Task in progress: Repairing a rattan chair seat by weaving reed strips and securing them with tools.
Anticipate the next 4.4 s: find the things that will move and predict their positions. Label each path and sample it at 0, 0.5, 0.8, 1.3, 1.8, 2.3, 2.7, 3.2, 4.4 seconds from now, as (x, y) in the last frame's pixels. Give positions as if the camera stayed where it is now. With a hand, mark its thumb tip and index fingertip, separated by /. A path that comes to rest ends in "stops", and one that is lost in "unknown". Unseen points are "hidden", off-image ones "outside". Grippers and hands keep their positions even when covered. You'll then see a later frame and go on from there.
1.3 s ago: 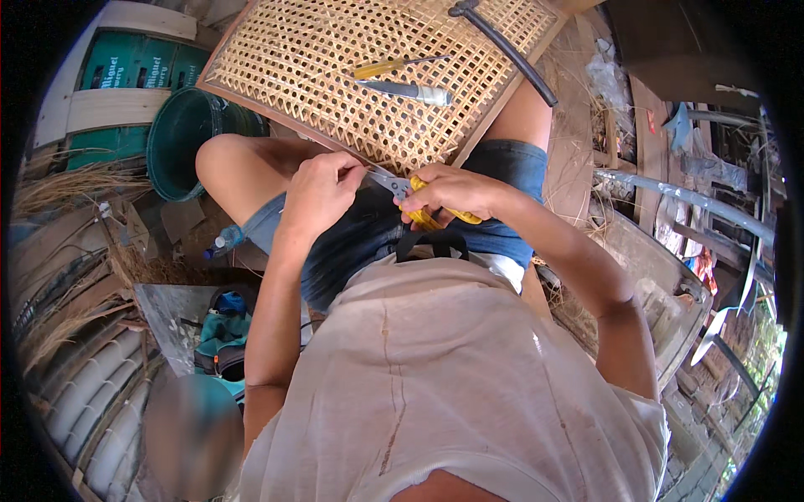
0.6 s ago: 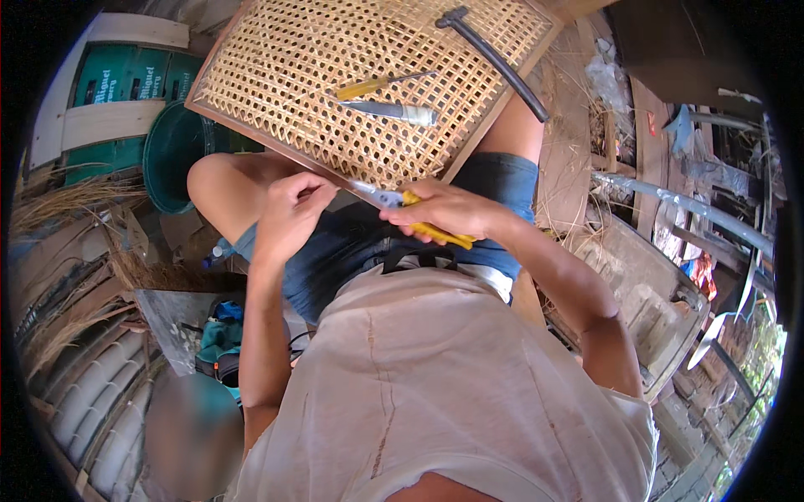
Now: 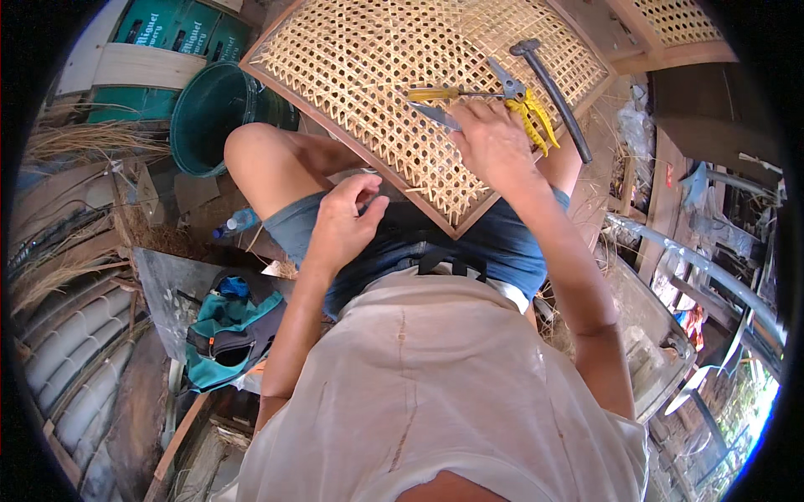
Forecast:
yellow-handled awl: (442, 93) (432, 98) (460, 131) (432, 173) (411, 188) (412, 180) (409, 181) (424, 188) hidden
black hammer: (554, 95) (554, 95) (554, 95) (554, 95) (545, 78) (562, 75) (495, 197) (483, 197) (557, 84)
left hand: (381, 200)/(375, 180) (403, 202)/(400, 184) (412, 213)/(411, 205) (405, 208)/(401, 197) (410, 197)/(411, 187) (412, 195)/(410, 185) (410, 194)/(405, 183) (418, 198)/(415, 187) (414, 200)/(419, 182)
right hand: (460, 132)/(461, 111) (446, 106)/(438, 87) (449, 141)/(463, 101) (422, 188)/(428, 159) (523, 92)/(527, 73) (558, 94)/(564, 78) (497, 232)/(489, 174) (490, 217)/(471, 171) (393, 200)/(405, 212)

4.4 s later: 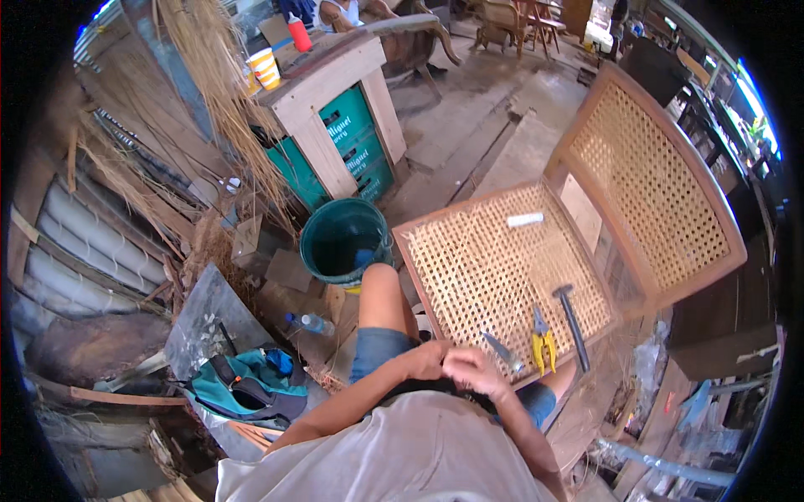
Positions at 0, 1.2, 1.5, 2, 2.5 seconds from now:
left hand: (452, 372)/(459, 362) (452, 358)/(447, 354) (452, 352)/(447, 351) (410, 317)/(408, 317) (409, 319)/(407, 317)
right hand: (447, 362)/(450, 372) (460, 368)/(465, 369) (461, 366)/(463, 363) (463, 368)/(465, 365) (462, 372)/(466, 369)

